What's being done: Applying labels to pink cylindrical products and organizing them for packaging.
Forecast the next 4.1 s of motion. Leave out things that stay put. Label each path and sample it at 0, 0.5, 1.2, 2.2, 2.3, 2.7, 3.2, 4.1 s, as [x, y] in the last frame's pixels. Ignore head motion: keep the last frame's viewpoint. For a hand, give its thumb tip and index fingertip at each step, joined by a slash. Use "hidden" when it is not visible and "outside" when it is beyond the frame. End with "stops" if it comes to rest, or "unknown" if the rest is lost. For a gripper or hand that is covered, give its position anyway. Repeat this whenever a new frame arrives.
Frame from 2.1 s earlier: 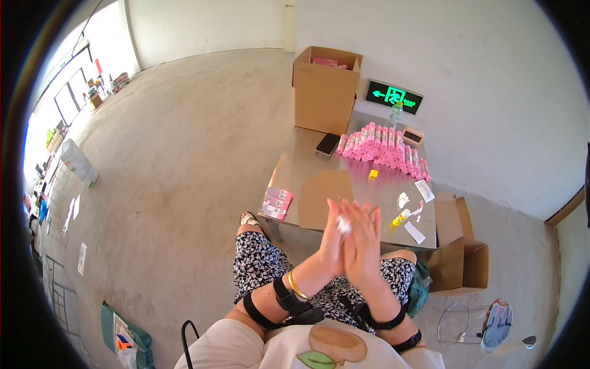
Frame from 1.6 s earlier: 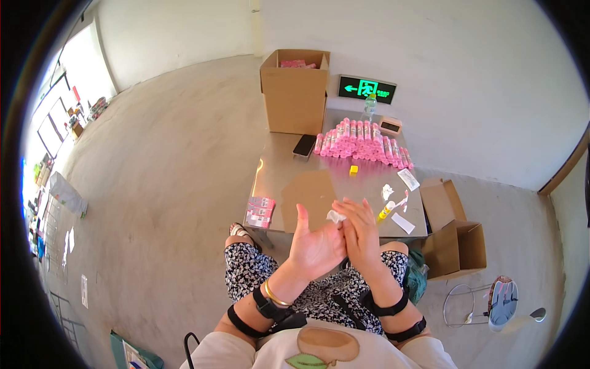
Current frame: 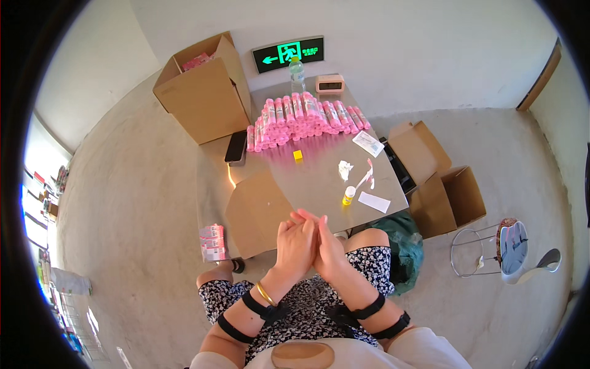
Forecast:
small crumpled white tissue: hidden [352, 202] [350, 157] [349, 162] stops
larger white tissue: [345, 170] [345, 170] [345, 170] [315, 249] [310, 254] [304, 281] [304, 274] [256, 260]
left hand: [316, 229]/[311, 230] [316, 219]/[323, 213] [263, 200]/[306, 195] [296, 272]/[304, 268] [285, 279]/[296, 272] [275, 288]/[296, 294] [283, 312]/[295, 296] [215, 276]/[283, 255]
right hand: [327, 215]/[299, 212] [356, 200]/[355, 200] [349, 170]/[352, 163] [325, 230]/[318, 242] [314, 249]/[309, 254] [306, 283]/[305, 286] [318, 276]/[321, 267] [275, 295]/[263, 286]

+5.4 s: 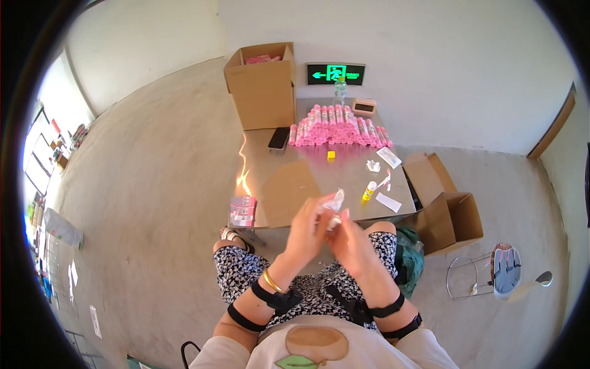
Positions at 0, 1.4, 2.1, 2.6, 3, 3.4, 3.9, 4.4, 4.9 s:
larger white tissue: [333, 207] [363, 168] stops
left hand: [329, 216]/[332, 200] [264, 211]/[296, 202] [294, 220]/[299, 199] [259, 224]/[254, 217] [253, 224]/[245, 214] [248, 224]/[244, 221] [251, 218]/[244, 214] [271, 268]/[264, 261] [291, 291]/[284, 279]
right hand: [344, 212]/[323, 211] [286, 217]/[285, 201] [300, 193]/[292, 184] [305, 242]/[305, 238] [307, 249]/[308, 247] [303, 254]/[306, 251] [313, 251]/[314, 248] [395, 249]/[397, 246] [325, 271]/[330, 268]

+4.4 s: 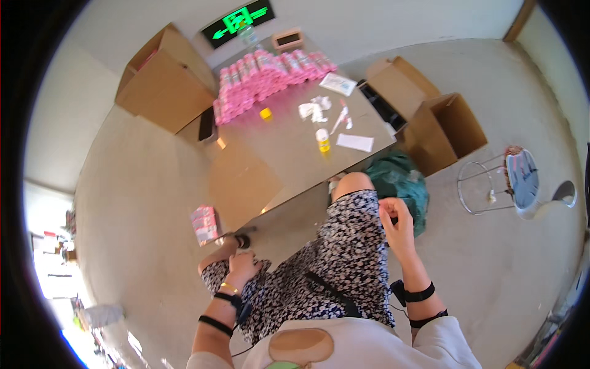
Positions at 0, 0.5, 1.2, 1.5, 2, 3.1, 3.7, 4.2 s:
green woven sack: [402, 187] [402, 187] [402, 187] [402, 187] [402, 187] [394, 193] [417, 179] [397, 194]
left hand: [261, 264]/[253, 258] [291, 276]/[282, 264] [322, 266]/[324, 255] [326, 278]/[334, 264] [316, 279]/[325, 269] [381, 177]/[380, 175] [412, 196]/[413, 189] [387, 182]/[382, 177]
right hand: [380, 210]/[381, 205] [316, 243]/[323, 236] [311, 288]/[313, 288] [323, 260]/[323, 257] [334, 240]/[331, 241] [378, 216]/[380, 211] [428, 161]/[427, 161] [392, 202]/[391, 201]

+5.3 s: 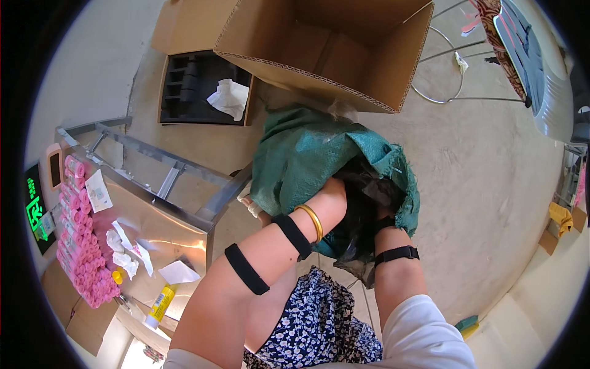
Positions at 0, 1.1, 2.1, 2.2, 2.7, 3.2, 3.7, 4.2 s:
green woven sack: [334, 180] [326, 173] [331, 171] [329, 170] [334, 199] stops
bunch of unlabeled pink rolls: hidden hidden hidden hidden [331, 208] outside hidden hidden
left hand: [339, 191]/[335, 183] [324, 208]/[318, 200] [326, 195]/[319, 195] [325, 196]/[319, 196] [362, 200]/[325, 188] outside outside unknown
right hand: [347, 189]/[343, 186] [345, 173]/[336, 173] [365, 173]/[352, 172] [364, 172]/[350, 171] [369, 184]/[331, 185] outside/[371, 353] unknown

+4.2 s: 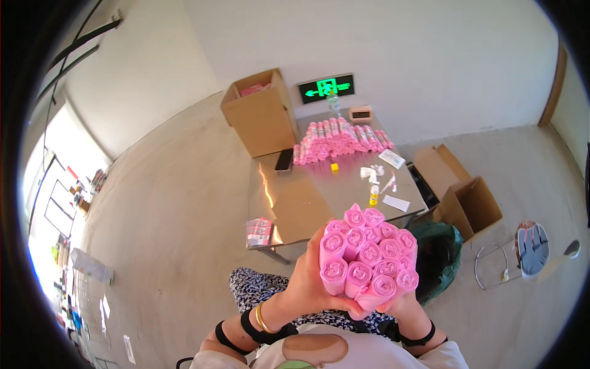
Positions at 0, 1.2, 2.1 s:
bunch of unlabeled pink rolls: [368, 260] [268, 182] [275, 185]
left hand: [359, 312]/[332, 224] [270, 174]/[270, 176] [272, 172]/[267, 166]
right hand: [375, 311]/[387, 234] [277, 180]/[278, 183] [286, 183]/[287, 183]

